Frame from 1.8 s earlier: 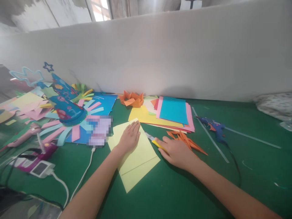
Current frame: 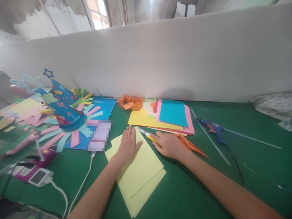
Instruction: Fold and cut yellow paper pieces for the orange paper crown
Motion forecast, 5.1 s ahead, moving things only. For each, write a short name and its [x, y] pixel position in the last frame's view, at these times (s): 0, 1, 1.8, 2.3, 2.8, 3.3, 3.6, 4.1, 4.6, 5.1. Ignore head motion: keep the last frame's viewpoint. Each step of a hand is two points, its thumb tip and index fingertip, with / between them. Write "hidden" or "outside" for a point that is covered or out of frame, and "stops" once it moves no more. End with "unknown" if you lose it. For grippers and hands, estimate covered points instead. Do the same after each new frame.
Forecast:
yellow utility knife: [152, 139] [171, 123] stops
pale yellow paper sheet: [138, 163] [138, 164] [139, 161] [143, 159] [148, 146] [150, 148] [151, 144] stops
left hand: [141, 140]/[135, 128] [138, 138]/[130, 125] [131, 131]/[133, 129] [131, 130]/[132, 128] [135, 132]/[135, 131] [147, 138]/[142, 142] [143, 135]/[139, 135] [142, 135]/[138, 133] [144, 137]/[139, 138] [144, 137]/[140, 137]
right hand: [155, 142]/[150, 134] [158, 166]/[144, 150] [151, 158]/[147, 154] [159, 139]/[156, 125] [158, 142]/[153, 132] [150, 137]/[158, 124] [151, 142]/[151, 130] stops

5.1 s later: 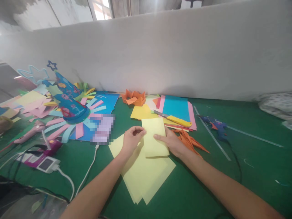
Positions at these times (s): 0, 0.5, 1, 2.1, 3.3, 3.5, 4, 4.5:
pale yellow paper sheet: [155, 137] [155, 137] [153, 138] [145, 140] stops
left hand: [147, 131]/[143, 131] [146, 131]/[144, 130] [143, 131]/[143, 130] [136, 139]/[138, 134] [134, 144]/[139, 135] [135, 144]/[138, 139] [136, 142]/[143, 143] [142, 152]/[141, 145]
right hand: [154, 135]/[156, 123] [154, 135]/[155, 123] [152, 136]/[156, 122] [149, 149]/[139, 150] [147, 152]/[137, 152] [147, 152]/[137, 153] [146, 153]/[137, 153] [155, 141]/[151, 146]

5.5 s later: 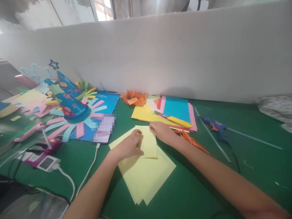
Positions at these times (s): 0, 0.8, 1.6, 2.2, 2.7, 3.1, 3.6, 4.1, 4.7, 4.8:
yellow utility knife: [174, 119] [174, 119] [174, 119] [174, 119] [173, 119] [170, 140] [168, 160] [167, 160] [166, 157] [166, 156]
pale yellow paper sheet: [146, 142] [146, 142] [146, 141] [140, 137] [139, 136] [138, 134] [139, 138] stops
left hand: [144, 153]/[140, 148] [145, 157]/[146, 140] [145, 152]/[159, 153] [146, 155]/[149, 146] [142, 144]/[144, 146] [140, 138]/[143, 139] [144, 137]/[144, 142] [146, 149]/[145, 139] [146, 149]/[147, 135] [146, 149]/[147, 135]
right hand: [154, 129]/[152, 132] [157, 158]/[159, 153] [152, 128]/[151, 127] [145, 119]/[141, 116] [175, 122]/[170, 114] [177, 142]/[165, 136] [174, 162]/[160, 155] [170, 162]/[160, 153] [169, 158]/[161, 150] [168, 157]/[160, 149]

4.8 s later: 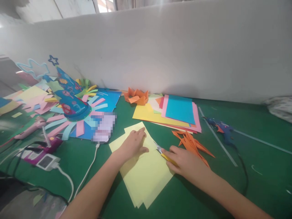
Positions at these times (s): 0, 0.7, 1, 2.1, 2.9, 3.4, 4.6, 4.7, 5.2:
yellow utility knife: [167, 158] [167, 157] [168, 157] [161, 164] [161, 165] [162, 162] [164, 154] [163, 152] [158, 144]
left hand: [147, 150]/[148, 135] [143, 141]/[146, 140] [141, 140]/[146, 138] [153, 146]/[148, 141] [147, 144]/[148, 133] [144, 141]/[147, 136] [144, 144]/[143, 144] stops
right hand: [170, 159]/[162, 150] [170, 158]/[161, 150] [171, 159]/[163, 152] [163, 167]/[155, 155] [164, 168]/[156, 157] [165, 165]/[159, 158] [166, 155]/[158, 144] [165, 154]/[157, 143] [161, 145]/[154, 136]

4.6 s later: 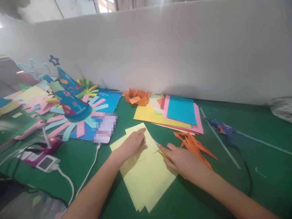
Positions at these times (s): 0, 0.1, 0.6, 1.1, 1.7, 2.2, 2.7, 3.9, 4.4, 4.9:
yellow utility knife: [166, 156] [165, 154] [160, 145] [158, 139] [157, 136] [165, 124] [169, 128] stops
pale yellow paper sheet: [142, 141] [142, 140] [142, 140] [142, 140] [142, 139] [143, 139] [141, 139] [143, 136] [143, 136] [129, 127]
pale yellow paper sheet: [151, 174] [151, 174] [151, 174] [151, 174] [151, 174] [151, 174] [153, 170] [151, 169] [151, 168] [146, 164]
left hand: [146, 146]/[145, 145] [145, 146]/[144, 146] [146, 146]/[144, 145] [146, 146]/[144, 145] [146, 146]/[145, 146] [146, 146]/[145, 143] [134, 132]/[133, 132] [137, 149]/[133, 135] [143, 156]/[142, 133] [143, 149]/[141, 132]
right hand: [168, 157]/[159, 146] [167, 156]/[159, 145] [163, 147]/[156, 138] [158, 140]/[152, 132] [160, 138]/[154, 131] [163, 130]/[159, 121] [153, 149]/[147, 140] [166, 185]/[151, 154] [165, 178]/[154, 162] [165, 168]/[157, 164]

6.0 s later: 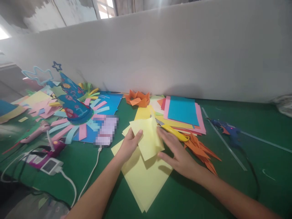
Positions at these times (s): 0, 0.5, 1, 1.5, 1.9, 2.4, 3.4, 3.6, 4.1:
pale yellow paper sheet: [147, 137] [149, 141] [152, 143] [153, 141] [152, 140] [149, 139] [144, 145] stops
left hand: [143, 130]/[143, 126] [147, 135]/[145, 128] [150, 137]/[147, 133] [145, 132]/[141, 131] [144, 132]/[140, 131] [139, 131]/[138, 133] [136, 137]/[140, 137] stops
right hand: [158, 153]/[156, 130] [161, 139]/[161, 127] [153, 141]/[151, 132] [152, 139]/[153, 129] [152, 138]/[154, 128] [151, 139]/[157, 123] [150, 147]/[143, 143] stops

